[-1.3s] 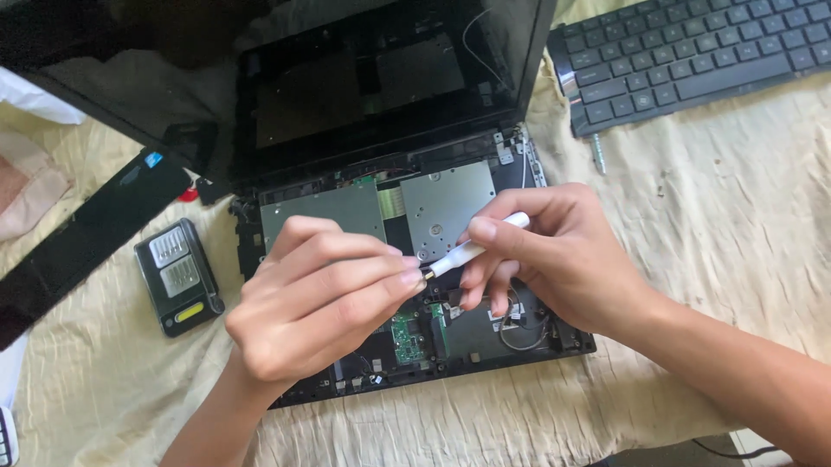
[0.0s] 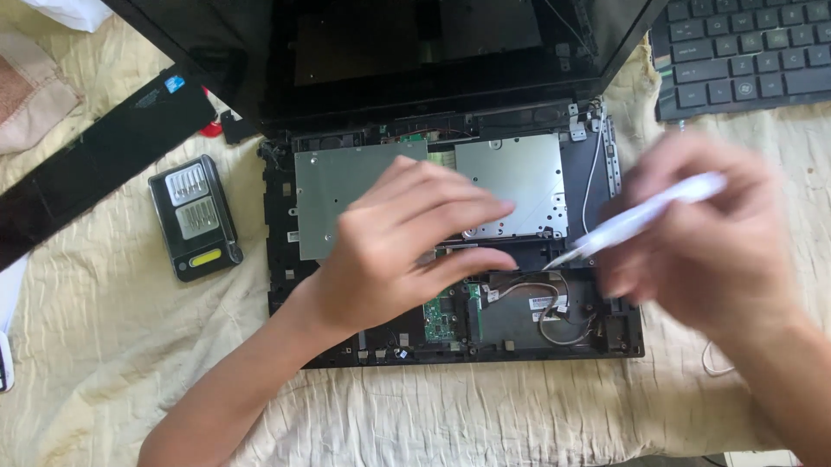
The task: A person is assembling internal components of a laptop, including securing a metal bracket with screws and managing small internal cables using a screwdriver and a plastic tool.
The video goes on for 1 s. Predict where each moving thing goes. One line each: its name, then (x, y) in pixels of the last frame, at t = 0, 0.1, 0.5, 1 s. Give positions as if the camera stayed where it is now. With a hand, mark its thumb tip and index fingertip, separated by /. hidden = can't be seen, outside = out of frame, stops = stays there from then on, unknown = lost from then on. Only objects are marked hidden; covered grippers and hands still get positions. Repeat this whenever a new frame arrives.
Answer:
white precision screwdriver: (636, 221) (708, 186) (597, 234) (583, 224)
left hand: (515, 268)/(510, 217) (519, 266)/(522, 228) (523, 277)/(528, 240) (507, 261)/(521, 242)
right hand: (654, 215)/(637, 203) (699, 198)/(706, 163) (567, 250)/(592, 235) (560, 243)/(586, 229)

